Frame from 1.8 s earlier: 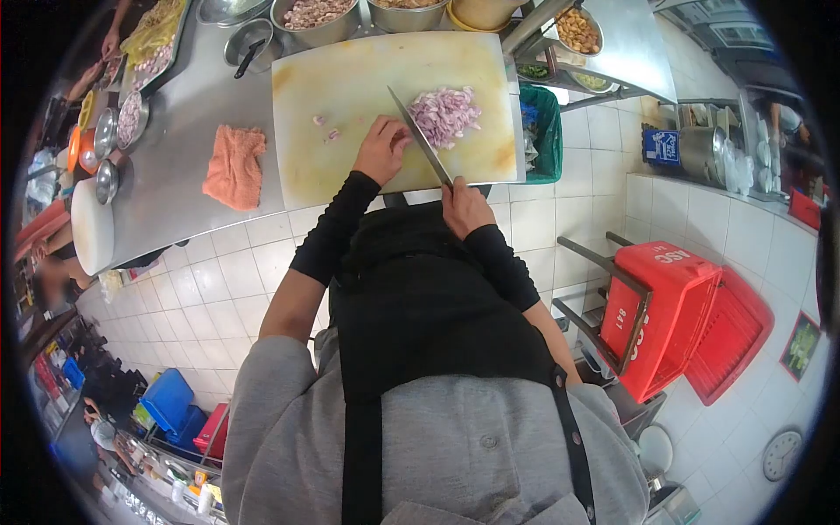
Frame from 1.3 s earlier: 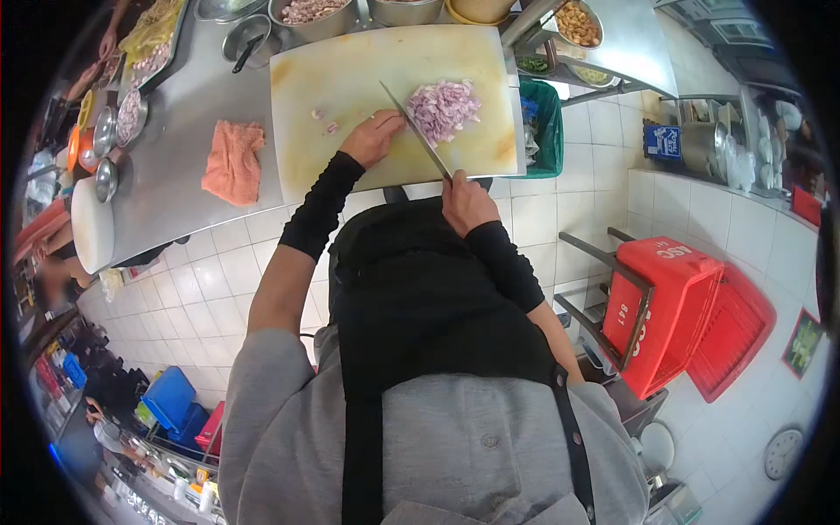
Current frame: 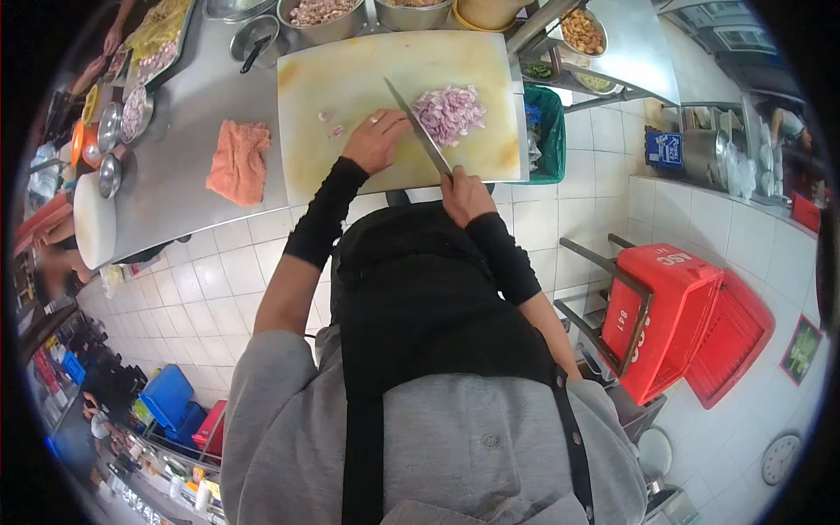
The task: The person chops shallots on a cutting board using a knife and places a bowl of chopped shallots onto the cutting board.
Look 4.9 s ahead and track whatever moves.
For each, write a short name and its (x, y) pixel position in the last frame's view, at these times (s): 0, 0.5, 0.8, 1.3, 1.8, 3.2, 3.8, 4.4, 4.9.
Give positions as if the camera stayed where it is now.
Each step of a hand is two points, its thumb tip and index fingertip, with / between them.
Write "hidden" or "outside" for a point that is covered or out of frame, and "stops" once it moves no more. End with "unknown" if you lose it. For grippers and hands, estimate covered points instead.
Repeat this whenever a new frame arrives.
kitchen knife with black handle: (424, 135) (418, 147) (426, 143) (428, 144) (429, 149) (421, 159) (422, 156) stops
shallot piece: (336, 131) (330, 130) (374, 130) (407, 141) stops
left hand: (386, 133)/(401, 122) (337, 131)/(341, 125) (377, 136)/(380, 131) (404, 145)/(411, 136) (407, 143)/(410, 134) (397, 149)/(400, 141) (398, 149)/(402, 142) stops
right hand: (445, 178)/(456, 180) (442, 188)/(455, 189) (447, 187)/(460, 190) (446, 189)/(457, 192) (450, 193)/(462, 196) (453, 203)/(466, 206) (450, 200)/(464, 200) (447, 191)/(459, 192) (451, 196)/(464, 197)

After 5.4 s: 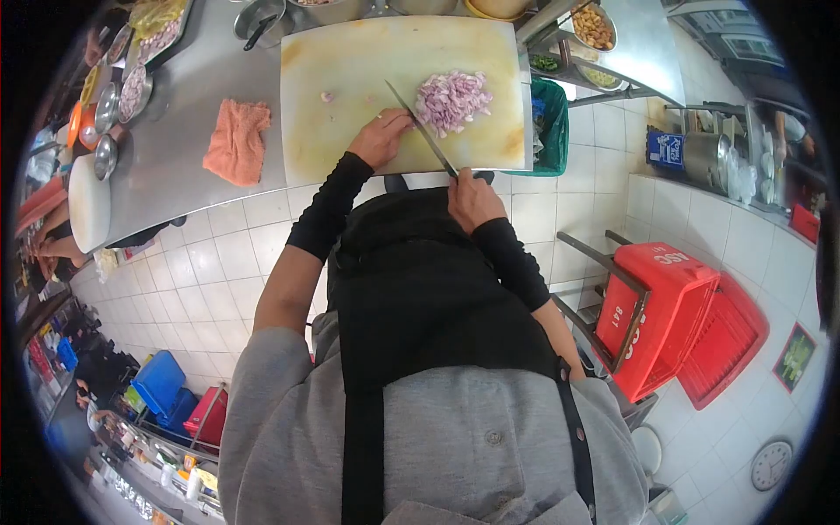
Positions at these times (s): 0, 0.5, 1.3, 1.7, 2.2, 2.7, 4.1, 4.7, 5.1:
kitchen knife with black handle: (427, 135) (425, 134) (421, 132) (424, 129) (434, 116) (430, 135) (423, 136) (431, 126) (429, 128)
shallot piece: (327, 97) (327, 97) (327, 97) (328, 86) (362, 104) (403, 123) (402, 124) (410, 121) (409, 120)
left hand: (401, 129)/(408, 121) (401, 128)/(407, 122) (400, 130)/(408, 123) (347, 103)/(351, 86) (361, 112)/(364, 102) (402, 128)/(404, 117) (397, 128)/(402, 122) (406, 125)/(411, 117) (403, 126)/(408, 118)
right hand: (452, 181)/(464, 182) (450, 180)/(463, 182) (443, 179)/(455, 182) (447, 182)/(458, 181) (446, 163)/(459, 164) (451, 181)/(463, 180) (452, 181)/(465, 182) (452, 170)/(465, 172) (454, 175)/(468, 179)

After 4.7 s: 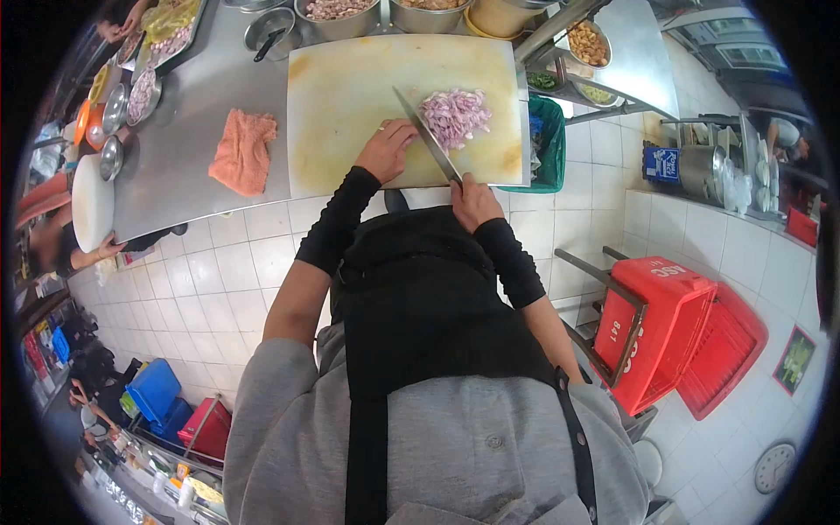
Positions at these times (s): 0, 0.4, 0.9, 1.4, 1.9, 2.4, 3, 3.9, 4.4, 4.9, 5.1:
kitchen knife with black handle: (432, 142) (431, 144) (427, 147) (425, 143) (432, 147) (433, 146) (430, 145) (461, 138) (496, 168) (496, 140) (483, 139)
left hand: (408, 141)/(413, 132) (405, 141)/(410, 134) (404, 141)/(410, 134) (406, 141)/(413, 134) (413, 138)/(415, 130) (409, 137)/(415, 130) (404, 138)/(415, 131) (403, 133)/(409, 112) (442, 146)/(447, 99) (436, 141)/(433, 90) (417, 121)/(401, 77)
right hand: (452, 184)/(464, 187) (454, 189)/(467, 193) (453, 192)/(465, 195) (448, 186)/(460, 190) (451, 191)/(465, 196) (455, 192)/(468, 195) (453, 191)/(465, 195) (491, 192)/(506, 186) (526, 216)/(542, 207) (505, 190)/(517, 193) (503, 187)/(515, 190)

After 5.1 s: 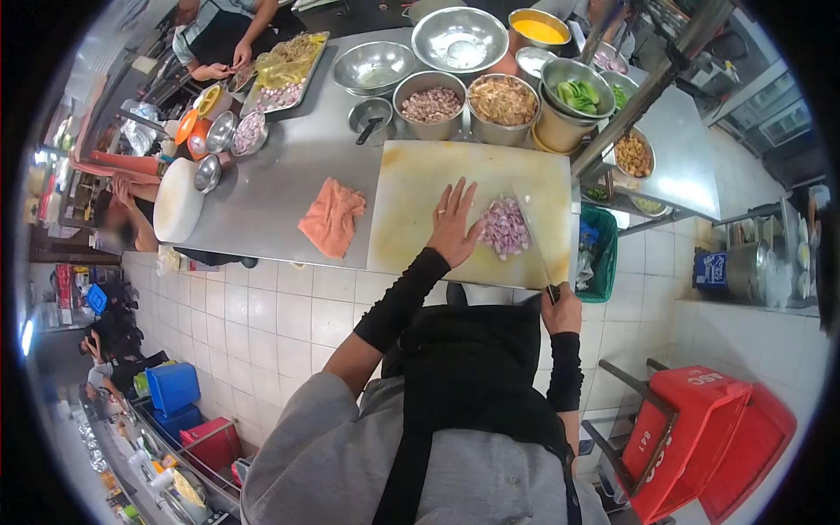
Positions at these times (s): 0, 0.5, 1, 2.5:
kitchen knife with black handle: (535, 247) (535, 241) (541, 232) (546, 230)
steel bowl of chopped shallots: (251, 133) (251, 133) (251, 133) (321, 176)
left hand: (482, 226)/(473, 186) (462, 216)/(456, 188) (371, 189)/(367, 172) (315, 203)/(314, 201)
right hand: (547, 291)/(558, 294) (546, 288)/(556, 290) (551, 281)/(560, 285) (533, 274)/(545, 281)

